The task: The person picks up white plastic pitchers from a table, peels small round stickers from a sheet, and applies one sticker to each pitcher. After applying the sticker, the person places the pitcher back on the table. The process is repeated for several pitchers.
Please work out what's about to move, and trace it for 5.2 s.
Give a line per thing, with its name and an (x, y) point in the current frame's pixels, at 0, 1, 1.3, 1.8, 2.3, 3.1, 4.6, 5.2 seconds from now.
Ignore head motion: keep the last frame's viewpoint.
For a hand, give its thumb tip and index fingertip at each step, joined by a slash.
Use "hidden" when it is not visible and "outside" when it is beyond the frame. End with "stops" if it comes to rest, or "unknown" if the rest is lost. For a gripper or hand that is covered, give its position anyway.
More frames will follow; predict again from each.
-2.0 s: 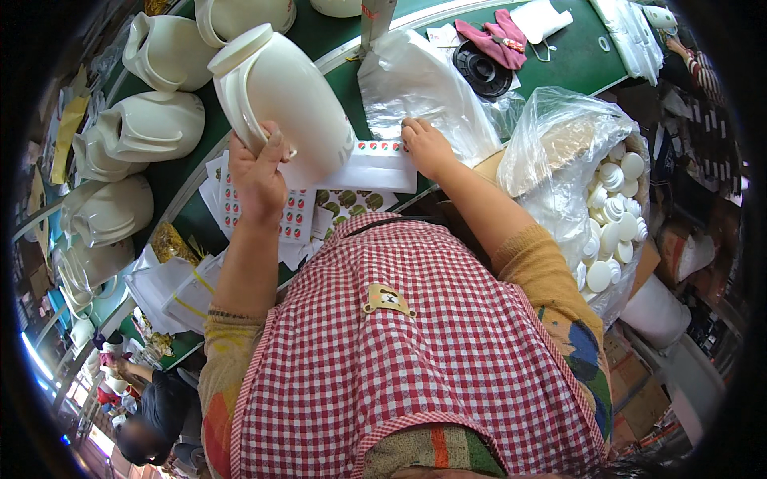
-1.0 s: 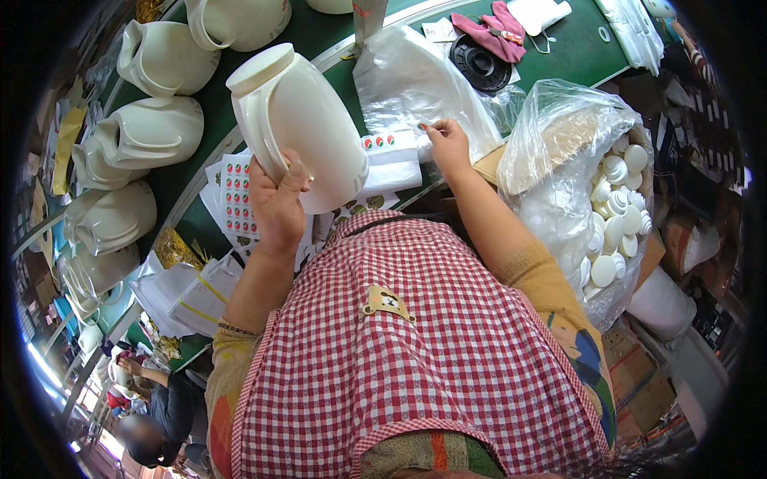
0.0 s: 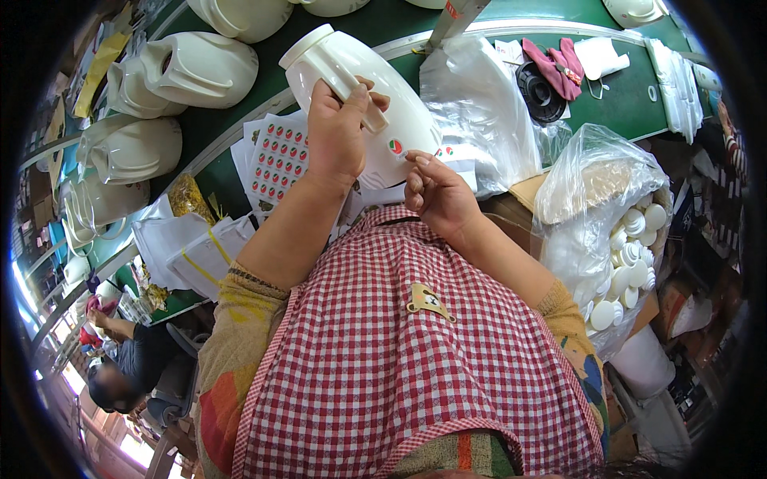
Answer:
small round red and green sticker: (395, 146) (396, 154) (399, 154) (414, 150) (419, 153) (424, 157) (433, 151) (418, 143)
left hand: (362, 87)/(361, 74) (365, 88)/(363, 77) (371, 87)/(369, 76) (400, 81)/(388, 72) (408, 85)/(395, 75) (403, 83)/(390, 85) (403, 83)/(391, 85) (402, 85)/(394, 76)
right hand: (421, 158)/(407, 155) (407, 148)/(432, 149) (409, 171)/(414, 148) (409, 156)/(427, 139) (415, 157)/(424, 150) (426, 158)/(427, 161) (436, 157)/(437, 165) (417, 148)/(420, 155)

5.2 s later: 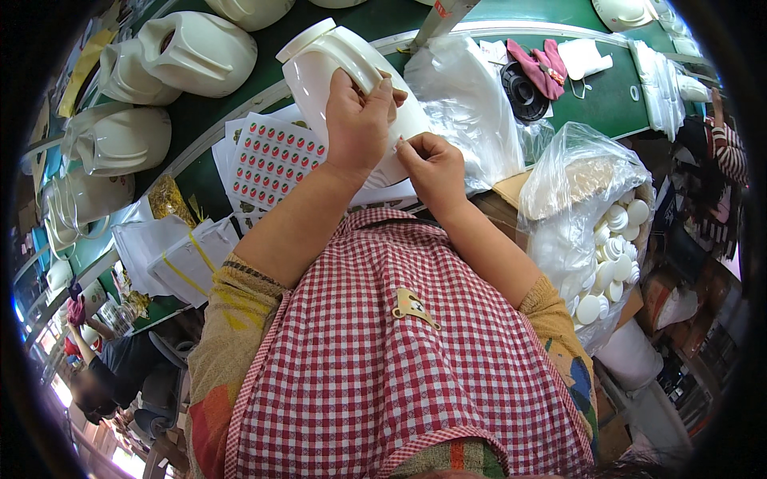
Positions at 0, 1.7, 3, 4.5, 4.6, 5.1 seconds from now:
white lidded plastic pitcher: (356, 102) (363, 96) (671, 108) hidden hidden hidden
white lidded plastic pitcher: hidden hidden outside outside outside (593, 110)
small round red and green sticker: (400, 140) (393, 145) (552, 163) hidden hidden hidden
left hand: (387, 81)/(378, 72) (398, 76)/(394, 67) (469, 133)/(464, 123) (353, 96)/(348, 62) (359, 89)/(354, 59) (506, 169)/(515, 119)
right hand: (399, 146)/(402, 153) (401, 142)/(398, 136) (588, 130)/(586, 106) outside outside (528, 133)/(524, 124)

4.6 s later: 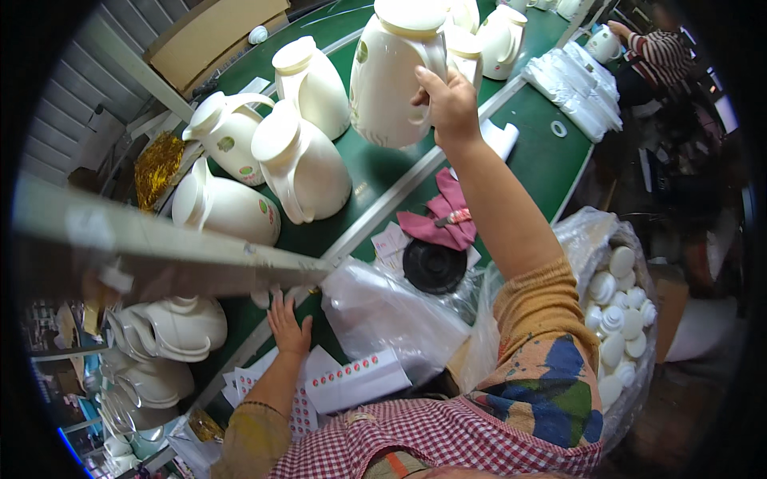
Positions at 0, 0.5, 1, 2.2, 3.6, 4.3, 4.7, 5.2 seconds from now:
white lidded plastic pitcher: (398, 74) (395, 387) (348, 435) (313, 468) (301, 459) (274, 392) stops
left hand: (308, 319)/(290, 297) (405, 396)/(377, 374) (309, 429)/(305, 429) (313, 452)/(315, 453) (319, 473)/(314, 477) (264, 442)/(256, 428) (285, 431)/(274, 417) (273, 422)/(267, 410)
right hand: (418, 73)/(417, 79) (384, 391)/(382, 379) (395, 468)/(388, 419) (402, 447)/(381, 396) (371, 458)/(368, 410) (377, 353)/(377, 340) (386, 354)/(381, 346) (385, 358)/(388, 353)

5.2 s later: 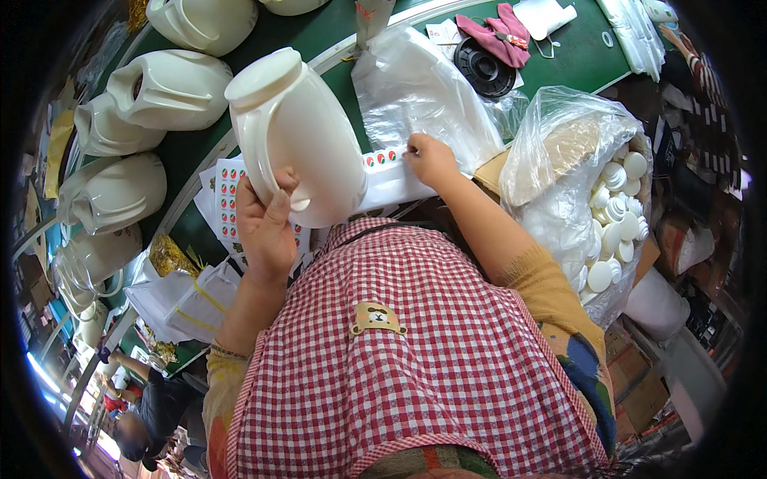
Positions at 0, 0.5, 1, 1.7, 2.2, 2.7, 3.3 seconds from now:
small round red and green sticker: (407, 153) (356, 170) (343, 161) (359, 162) (345, 162) (333, 164) hidden
left hand: (282, 190)/(275, 173) (297, 102)/(290, 94) (295, 98)/(285, 89) (296, 97)/(285, 90) (300, 93)/(289, 87) (286, 95)/(284, 97) (296, 97)/(291, 98)
right hand: (406, 156)/(409, 153) (388, 189)/(365, 182) (366, 195)/(349, 172) (370, 200)/(363, 178) (368, 187)/(353, 172) (369, 197)/(343, 177) (344, 212)/(334, 163)

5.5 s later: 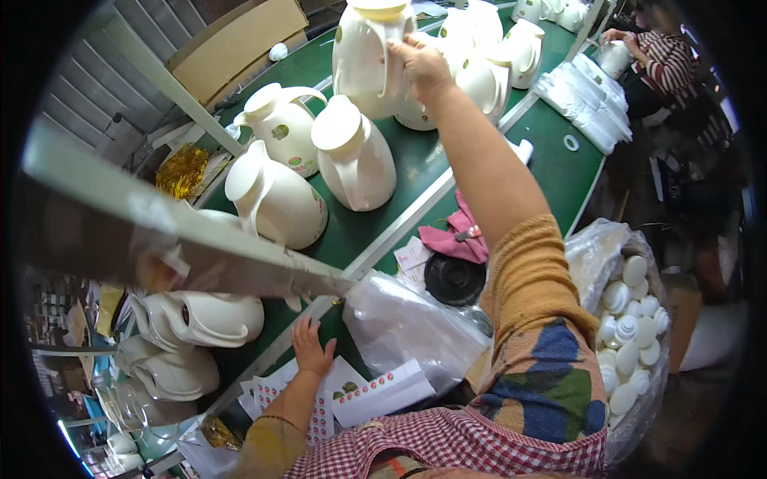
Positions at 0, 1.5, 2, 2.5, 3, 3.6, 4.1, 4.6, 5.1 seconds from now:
white lidded plastic pitcher: (372, 57) (357, 451) (357, 438) (343, 444) (325, 452) (308, 455) (310, 414) stops
small round red and green sticker: (389, 377) (389, 377) (389, 377) (389, 377) (389, 377) (389, 377) (390, 379) (390, 381) (380, 397)
left hand: (333, 342)/(318, 324) (329, 451)/(333, 444) (346, 455)/(360, 443) (333, 461)/(337, 451) (323, 477)/outside outside/(291, 474) (295, 449)/(284, 431) (296, 446)/(290, 432) (300, 412)/(294, 396)
right hand: (387, 44)/(381, 42) (409, 451)/(372, 425) (412, 421)/(398, 379) (409, 452)/(388, 406) (374, 457)/(366, 408) (325, 440)/(316, 400) (397, 378)/(395, 363) (400, 376)/(397, 373) (397, 393)/(394, 392)

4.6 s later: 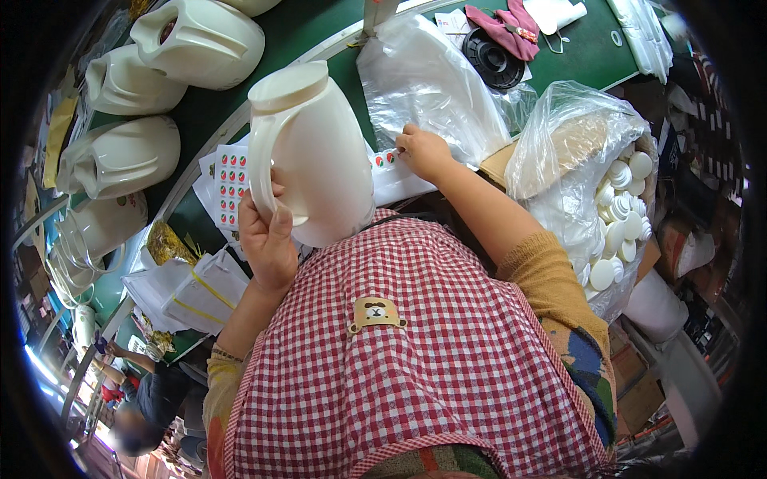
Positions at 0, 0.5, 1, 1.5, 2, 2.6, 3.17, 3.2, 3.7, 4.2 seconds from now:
white lidded plastic pitcher: (312, 156) (306, 155) (312, 146) (311, 144) (313, 144) (323, 145) (568, 20) (574, 9) outside outside
small round red and green sticker: (394, 154) (415, 142) (359, 169) (356, 168) (355, 170) (363, 179) hidden hidden hidden hidden
left hand: (282, 210)/(276, 190) (300, 150)/(292, 130) (311, 131)/(300, 120) (310, 130)/(298, 120) (314, 130)/(302, 121) (329, 135)/(314, 124) (399, 100)/(391, 87) (365, 75)/(355, 68) (332, 99)/(314, 71) (330, 103)/(315, 73)
right hand: (404, 153)/(401, 149) (430, 146)/(422, 149) (388, 187)/(369, 178) (385, 188)/(370, 173) (367, 222)/(371, 184) (394, 215)/(393, 170) (599, 69)/(593, 58) (609, 50)/(602, 42) outside outside

